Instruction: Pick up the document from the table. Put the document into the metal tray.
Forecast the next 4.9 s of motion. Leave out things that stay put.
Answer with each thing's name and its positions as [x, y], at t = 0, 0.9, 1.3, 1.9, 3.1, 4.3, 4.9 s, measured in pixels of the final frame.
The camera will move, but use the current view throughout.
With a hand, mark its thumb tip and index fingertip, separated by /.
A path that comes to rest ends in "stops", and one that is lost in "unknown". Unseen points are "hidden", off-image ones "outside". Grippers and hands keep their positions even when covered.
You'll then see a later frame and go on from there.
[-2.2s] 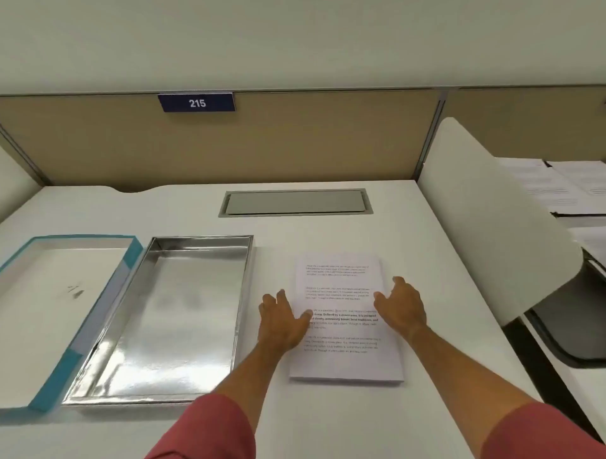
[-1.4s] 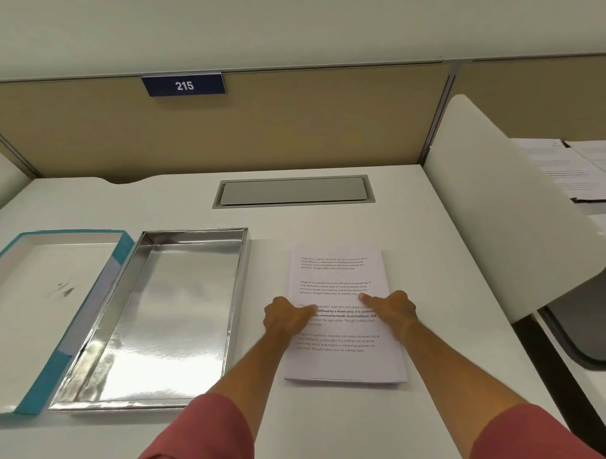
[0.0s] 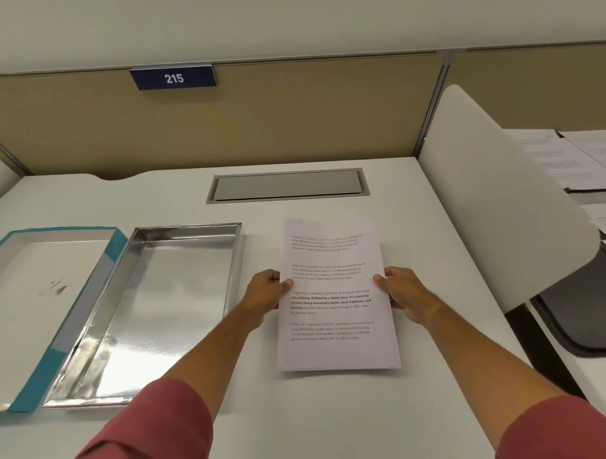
stack of printed white paper: [334, 289] [326, 247] [326, 247] [328, 247] [253, 243] [163, 302] [166, 308]
left hand: [291, 281]/[288, 281] [285, 232]/[275, 216] [278, 236]/[275, 225] [276, 242]/[271, 232] [181, 232]/[179, 226] [128, 282]/[116, 284] [130, 288]/[127, 282]
right hand: [375, 276]/[370, 278] [362, 229]/[367, 213] [366, 234]/[367, 219] [379, 246]/[379, 232] [302, 213]/[301, 209] [205, 281]/[211, 277] [213, 285]/[212, 283]

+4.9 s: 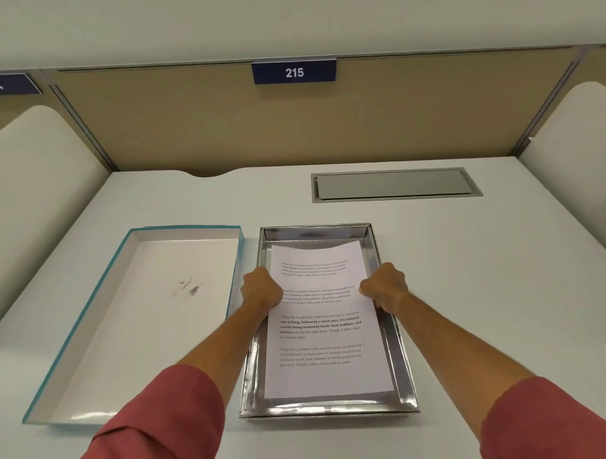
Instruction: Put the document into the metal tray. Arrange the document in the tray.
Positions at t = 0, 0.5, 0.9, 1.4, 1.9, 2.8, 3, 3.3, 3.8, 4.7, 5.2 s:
left hand: [277, 290]/[270, 284] [276, 288]/[273, 286] [272, 269]/[269, 280] [310, 357]/[281, 304] [301, 402]/[286, 320] [301, 390]/[285, 317] [309, 384]/[281, 313] [306, 347]/[289, 325] [301, 347]/[286, 324] [299, 390]/[276, 318] [298, 392]/[278, 320]
right hand: [368, 289]/[372, 287] [364, 290]/[370, 289] [362, 273]/[367, 285] [345, 353]/[358, 305] [360, 400]/[354, 317] [354, 393]/[357, 314] [349, 385]/[364, 309] [351, 359]/[361, 321] [361, 346]/[368, 334] [331, 231]/[333, 249] [328, 225]/[334, 248]

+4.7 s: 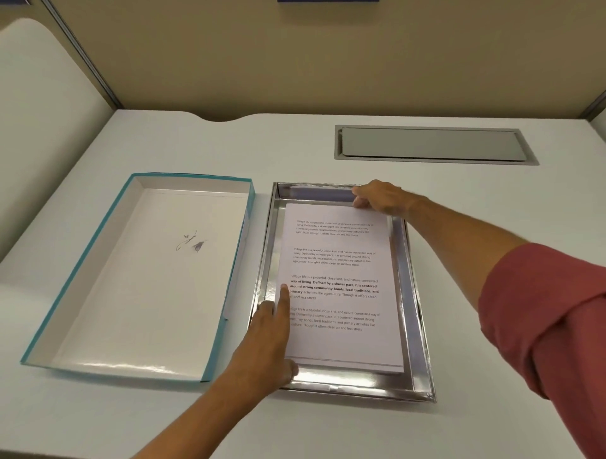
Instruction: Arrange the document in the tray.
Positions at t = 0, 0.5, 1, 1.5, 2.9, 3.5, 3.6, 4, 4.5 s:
left hand: [304, 361]/[284, 285] [302, 363]/[286, 287] [319, 351]/[285, 284] [286, 230]/[288, 246] [296, 364]/[287, 289] [298, 356]/[288, 289] [299, 358]/[289, 289] [320, 359]/[293, 290] [313, 318]/[272, 255]
right hand: [354, 193]/[355, 213] [352, 186]/[355, 212] [374, 177]/[377, 196] [402, 224]/[386, 251] [372, 373]/[382, 298] [373, 370]/[383, 297] [373, 369]/[383, 297] [366, 362]/[385, 291] [331, 311]/[367, 249]

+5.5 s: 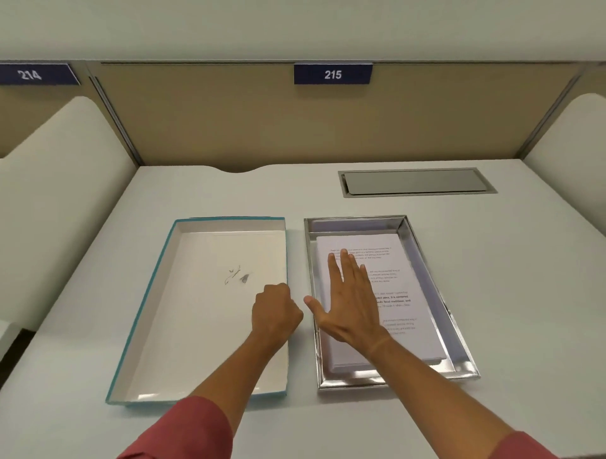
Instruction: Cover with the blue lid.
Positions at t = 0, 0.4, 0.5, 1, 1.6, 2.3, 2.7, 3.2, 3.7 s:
blue box lid with white panel: [216, 299] [212, 282] [222, 268] [256, 213] [335, 240] [383, 278] [374, 285] [372, 291] [373, 292]
left hand: [285, 300]/[282, 305] [260, 260]/[259, 267] [250, 235]/[251, 242] [193, 175]/[207, 174] [255, 246]/[262, 228] [322, 266]/[316, 267] [313, 274]/[308, 275] [313, 281]/[304, 281] [313, 282]/[305, 282]
right hand: [307, 295]/[334, 252] [309, 279]/[333, 241] [306, 272]/[328, 239] [321, 245]/[306, 249] [408, 238]/[403, 242] [444, 259]/[445, 262] [432, 267]/[436, 269] [429, 278]/[433, 277] [428, 277]/[434, 277]

